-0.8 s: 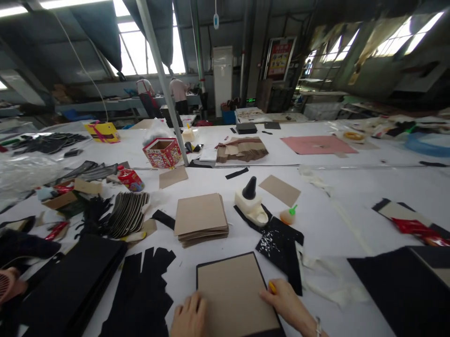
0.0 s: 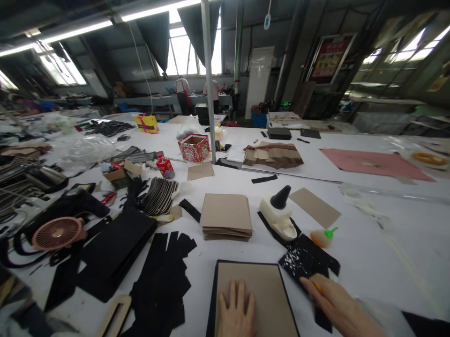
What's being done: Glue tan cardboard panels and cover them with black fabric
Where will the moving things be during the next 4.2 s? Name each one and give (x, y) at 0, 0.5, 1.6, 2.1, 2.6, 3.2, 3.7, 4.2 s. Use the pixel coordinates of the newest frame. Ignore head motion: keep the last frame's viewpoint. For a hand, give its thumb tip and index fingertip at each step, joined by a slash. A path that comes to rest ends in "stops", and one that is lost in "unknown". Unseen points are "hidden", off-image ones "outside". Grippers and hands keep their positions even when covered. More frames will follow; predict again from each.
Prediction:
yellow-handled glue brush: (318, 286) (251, 259) hidden hidden (307, 278) (304, 295) (286, 273) (280, 268)
black fabric strip: hidden hidden hidden hidden (186, 269) (262, 305) (252, 269) (250, 266)
left hand: (261, 325)/(255, 293) (262, 332)/(255, 293) (194, 278)/(198, 280) (172, 266)/(172, 265) (188, 264)/(190, 266) (244, 319)/(236, 318) (226, 266)/(218, 275) (223, 264)/(219, 276)
right hand: (302, 280)/(313, 299) (252, 259)/(252, 259) unknown

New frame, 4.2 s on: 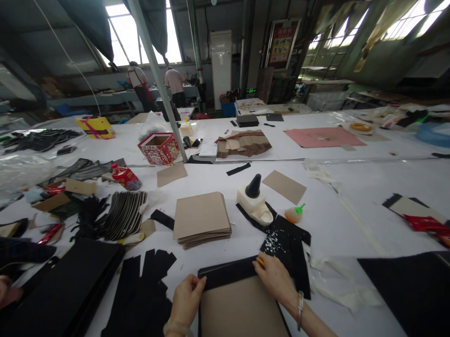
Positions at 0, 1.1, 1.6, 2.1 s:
yellow-handled glue brush: (261, 261) hidden hidden (287, 331)
black fabric sheet: (67, 290) (67, 290) (51, 301) (216, 332)
left hand: (204, 276)/(201, 290) (82, 306)/(74, 296) outside/(49, 321) outside

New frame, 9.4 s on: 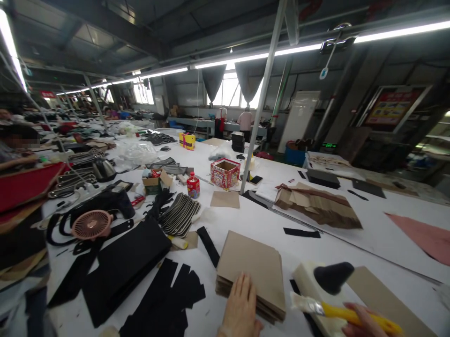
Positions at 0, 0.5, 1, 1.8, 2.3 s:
yellow-handled glue brush: hidden (236, 256) (251, 233) (317, 314) outside
tan cardboard panel: (252, 267) (252, 267) (252, 267) (250, 267) (254, 258)
left hand: (267, 329)/(256, 285) (249, 295)/(255, 286) (251, 287)/(254, 277) (249, 289)/(254, 281) (250, 270)/(253, 276)

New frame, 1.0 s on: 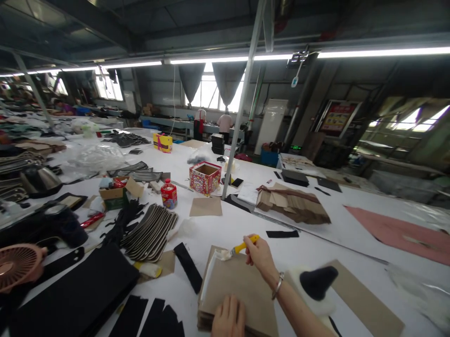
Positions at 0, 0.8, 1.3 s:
yellow-handled glue brush: (238, 249) outside outside
left hand: (240, 315)/(243, 301) (238, 323)/(243, 309) (240, 301)/(243, 306)
right hand: (246, 236)/(246, 244) (326, 331)/outside outside

